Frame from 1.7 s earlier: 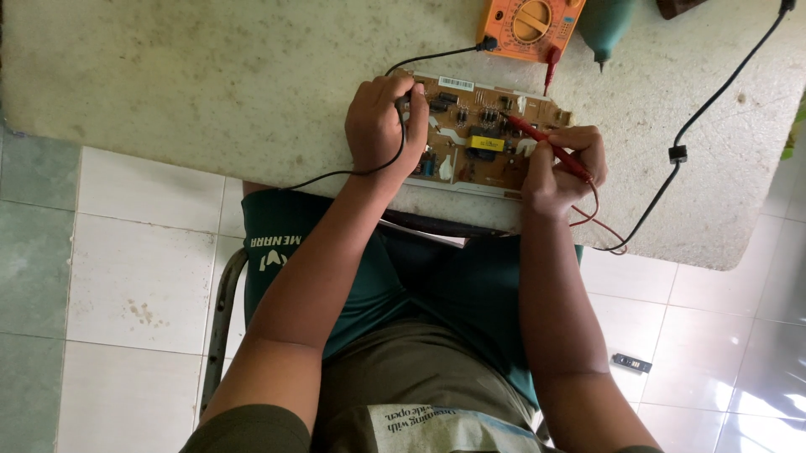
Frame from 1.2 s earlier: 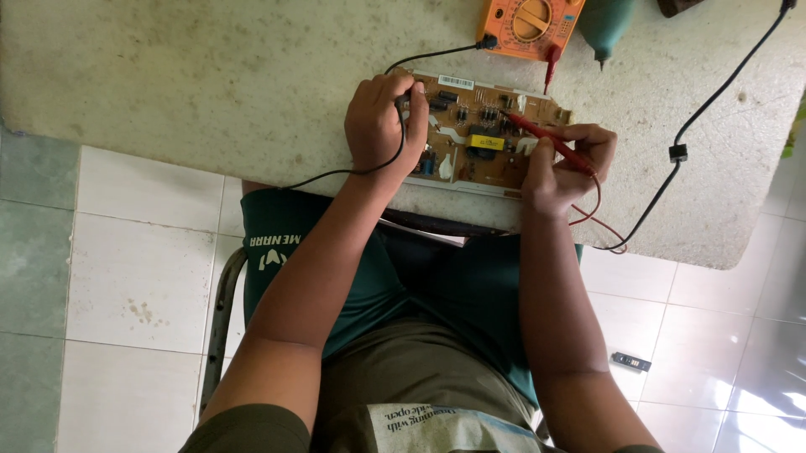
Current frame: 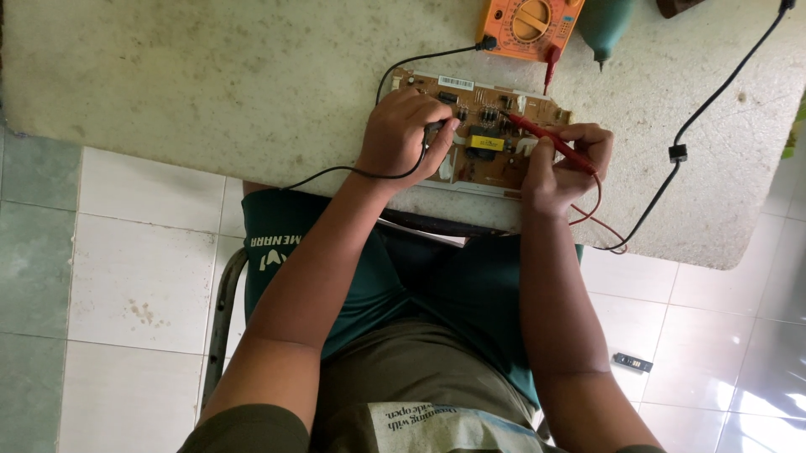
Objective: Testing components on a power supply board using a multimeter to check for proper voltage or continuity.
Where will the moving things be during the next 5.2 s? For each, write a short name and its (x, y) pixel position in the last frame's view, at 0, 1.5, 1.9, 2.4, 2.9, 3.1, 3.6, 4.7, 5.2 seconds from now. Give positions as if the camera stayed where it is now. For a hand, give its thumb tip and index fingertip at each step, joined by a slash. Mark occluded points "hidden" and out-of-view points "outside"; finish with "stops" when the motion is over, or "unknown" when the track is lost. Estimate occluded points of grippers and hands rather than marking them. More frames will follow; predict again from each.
left hand: (455, 120)/(450, 121) (456, 119)/(453, 121) (455, 117)/(453, 121) (455, 120)/(452, 122) (454, 119)/(454, 122) (454, 117)/(454, 120) (455, 120)/(452, 122) (452, 107)/(449, 106) (453, 107)/(448, 104)
right hand: (547, 139)/(564, 144) (545, 133)/(567, 132) (540, 132)/(549, 132) (526, 134)/(527, 128) (532, 144)/(531, 144) stops

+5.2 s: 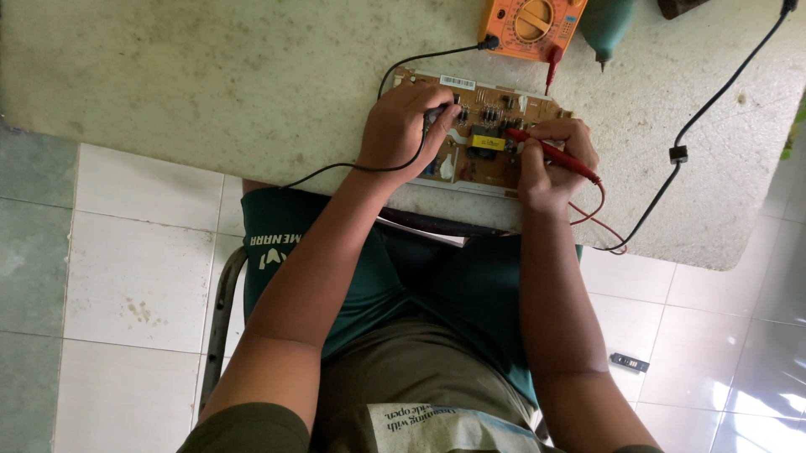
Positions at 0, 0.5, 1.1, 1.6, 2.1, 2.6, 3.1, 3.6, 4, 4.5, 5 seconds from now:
black multimeter probe: (435, 113) (436, 118) (437, 116) (437, 115) (437, 114) (437, 114) (437, 114) (438, 115) (438, 115) (438, 115) (448, 123)
left hand: (455, 105)/(450, 103) (453, 106)/(447, 109) (453, 106)/(450, 104) (453, 105)/(450, 106) (453, 105)/(451, 104) (453, 105)/(451, 104) (453, 105)/(452, 102) (454, 105)/(452, 104) (454, 105)/(452, 104) (454, 106)/(452, 104) (466, 117)/(466, 110)
right hand: (534, 146)/(534, 141) (534, 145)/(535, 140) (534, 146)/(534, 141) (534, 144)/(533, 140) (533, 145)/(535, 141) (544, 132)/(547, 133) (546, 130)/(547, 129) (546, 130)/(545, 131) (546, 131)/(543, 131) (543, 135)/(542, 135) (540, 137)/(539, 134)

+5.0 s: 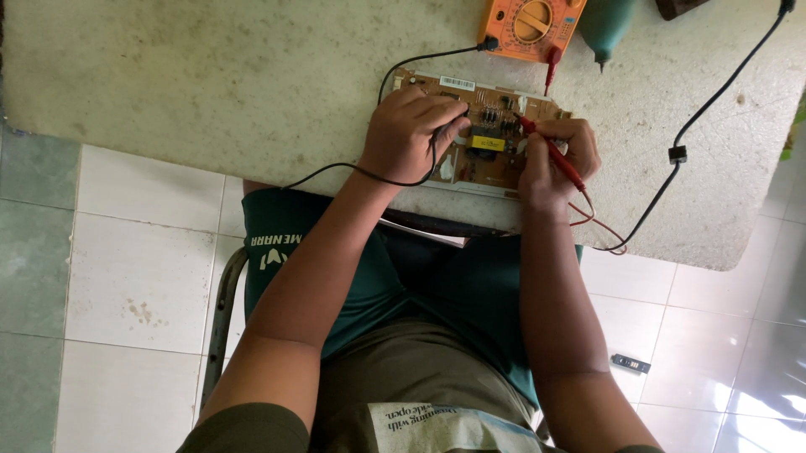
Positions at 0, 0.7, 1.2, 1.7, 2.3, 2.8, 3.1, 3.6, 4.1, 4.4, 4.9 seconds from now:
red multimeter probe: (553, 151) (552, 150) (546, 140) (537, 136) (535, 133) stops
right hand: (539, 137)/(538, 134) (538, 136)/(537, 133) (527, 128)/(540, 128) (515, 119)/(530, 122) (511, 120)/(528, 119) (522, 121)/(524, 122) (530, 132)/(532, 125) (525, 131)/(529, 122) stops

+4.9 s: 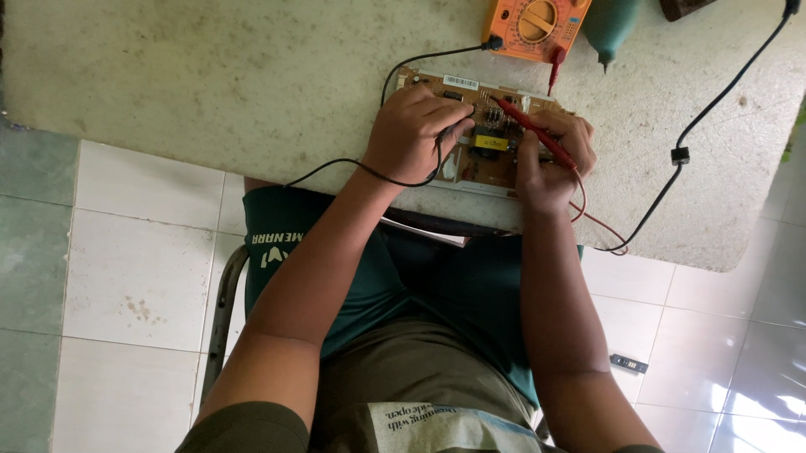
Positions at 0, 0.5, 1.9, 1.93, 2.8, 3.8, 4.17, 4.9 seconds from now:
red multimeter probe: (535, 131) (535, 129) (566, 218) stops
black multimeter probe: (450, 126) (451, 132) (451, 126) (450, 127) (431, 117) (429, 123) stops
left hand: (469, 118)/(469, 113) (473, 119)/(472, 116) (472, 119)/(472, 108) (472, 119)/(471, 109) (458, 114)/(458, 114) (452, 127)/(447, 133) stops
right hand: (527, 128)/(530, 121) (529, 127)/(530, 119) (557, 204)/(566, 218) (556, 208)/(565, 222) (541, 211)/(551, 217) (544, 213)/(553, 218) (543, 212)/(553, 217) (550, 212)/(560, 222)

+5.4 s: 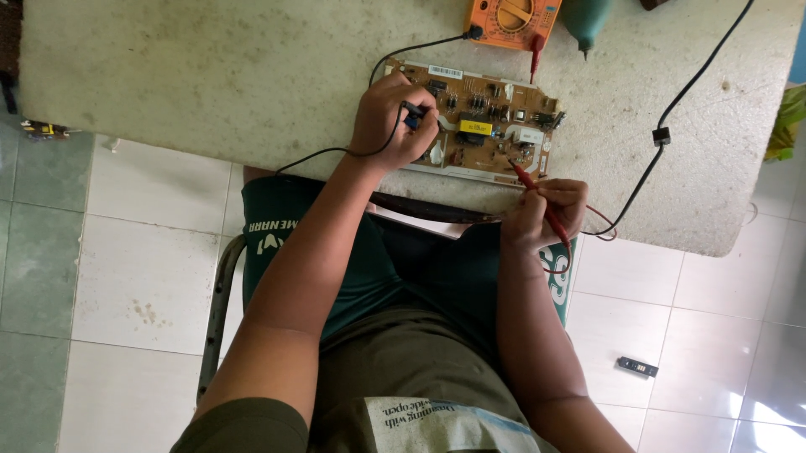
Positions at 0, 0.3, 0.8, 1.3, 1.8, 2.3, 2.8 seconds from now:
black multimeter probe: (414, 109) (415, 110) (415, 110) (475, 172) (465, 182) (467, 179) (448, 166)
left hand: (437, 110)/(433, 116) (435, 110)/(432, 117) (439, 110)/(435, 116) (493, 166)/(496, 158) (487, 167)/(488, 157) (484, 164)/(487, 158) (476, 154)/(477, 148)

